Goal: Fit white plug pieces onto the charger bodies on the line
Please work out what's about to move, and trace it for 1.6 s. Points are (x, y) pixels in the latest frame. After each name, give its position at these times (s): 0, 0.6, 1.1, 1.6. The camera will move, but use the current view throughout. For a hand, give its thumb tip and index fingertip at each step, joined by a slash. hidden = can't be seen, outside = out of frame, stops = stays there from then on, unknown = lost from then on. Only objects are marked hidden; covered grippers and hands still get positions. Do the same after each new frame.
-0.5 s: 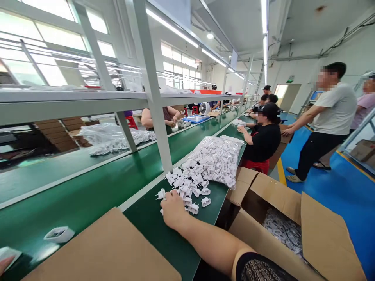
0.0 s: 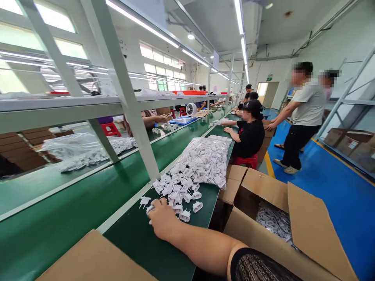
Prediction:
white charger body: hidden outside (103, 277) outside
handful of white plug pieces: (151, 209) (134, 239) (117, 251) (106, 266)
right hand: (154, 221)/(152, 218) (119, 250)/(130, 235) (104, 260)/(114, 245) (108, 266)/(95, 271)

